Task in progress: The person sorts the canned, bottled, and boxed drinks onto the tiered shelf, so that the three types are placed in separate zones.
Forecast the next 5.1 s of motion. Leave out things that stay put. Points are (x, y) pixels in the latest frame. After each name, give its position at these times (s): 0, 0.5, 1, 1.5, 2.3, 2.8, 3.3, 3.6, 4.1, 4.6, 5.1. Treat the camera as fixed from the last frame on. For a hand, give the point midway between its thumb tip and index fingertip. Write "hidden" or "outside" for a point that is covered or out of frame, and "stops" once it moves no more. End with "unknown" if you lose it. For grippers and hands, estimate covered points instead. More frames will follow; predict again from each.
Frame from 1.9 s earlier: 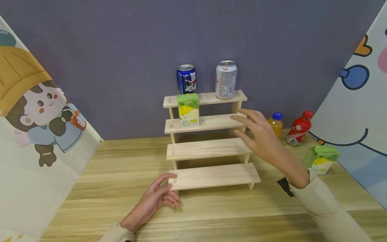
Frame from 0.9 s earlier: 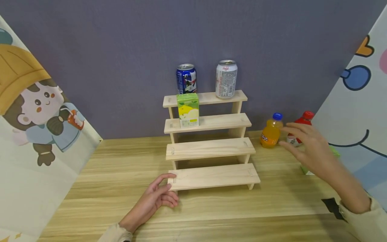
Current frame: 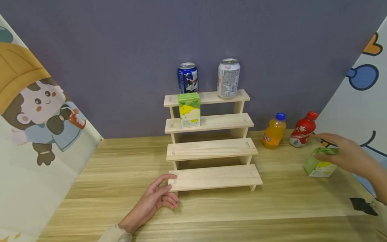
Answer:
green and yellow juice box: (320, 163) (320, 163) (324, 164) (324, 164) (316, 164) (307, 159) (295, 152) (289, 149) (282, 137) (273, 126) (270, 119)
right hand: (316, 148) (321, 151) (327, 154) (328, 155) (323, 155) (314, 151) (303, 145) (296, 142) (289, 130) (280, 117) (275, 109)

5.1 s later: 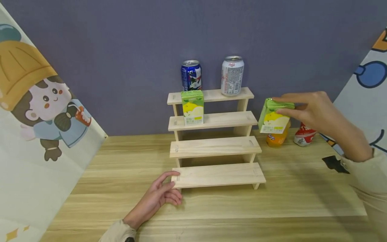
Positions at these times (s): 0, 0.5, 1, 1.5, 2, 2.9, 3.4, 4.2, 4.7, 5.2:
green and yellow juice box: (275, 116) (260, 107) (242, 105) (234, 106) stops
right hand: (280, 107) (264, 96) (244, 93) (235, 95) (234, 95) (238, 95) (252, 99) (267, 113) (278, 113) (283, 115)

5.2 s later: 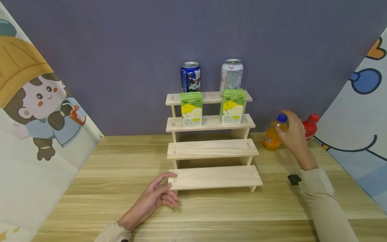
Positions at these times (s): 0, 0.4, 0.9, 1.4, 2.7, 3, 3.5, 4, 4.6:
orange soda bottle with blue cap: (275, 133) (274, 133) (275, 133) (275, 134) (272, 131) (273, 129) (274, 125) (263, 125) (233, 125)
right hand: (281, 118) (279, 122) (279, 122) (279, 122) (274, 118) (274, 116) (276, 111) (266, 113) (235, 113)

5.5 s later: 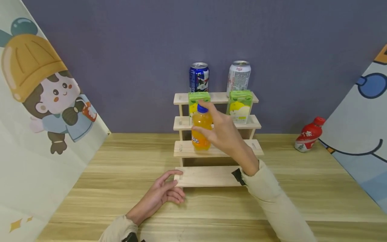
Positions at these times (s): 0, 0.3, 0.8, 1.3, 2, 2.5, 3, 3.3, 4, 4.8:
right hand: (197, 115) (191, 118) (190, 119) (193, 119) (213, 122) (238, 128) (275, 116) (292, 113) (315, 121) (317, 125)

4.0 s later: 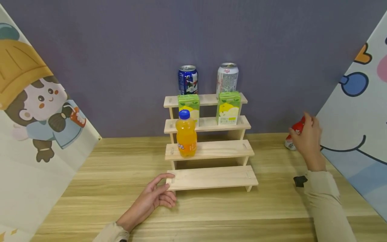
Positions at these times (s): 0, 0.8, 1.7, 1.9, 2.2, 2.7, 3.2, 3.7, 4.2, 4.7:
red and white bottle: (296, 132) (296, 133) (280, 130) (275, 128) (270, 126) (269, 121) (257, 125) (237, 129) (235, 128) (234, 128)
right hand: (302, 119) (305, 124) (284, 121) (278, 119) (274, 117) (272, 111) (258, 116) (238, 121) stops

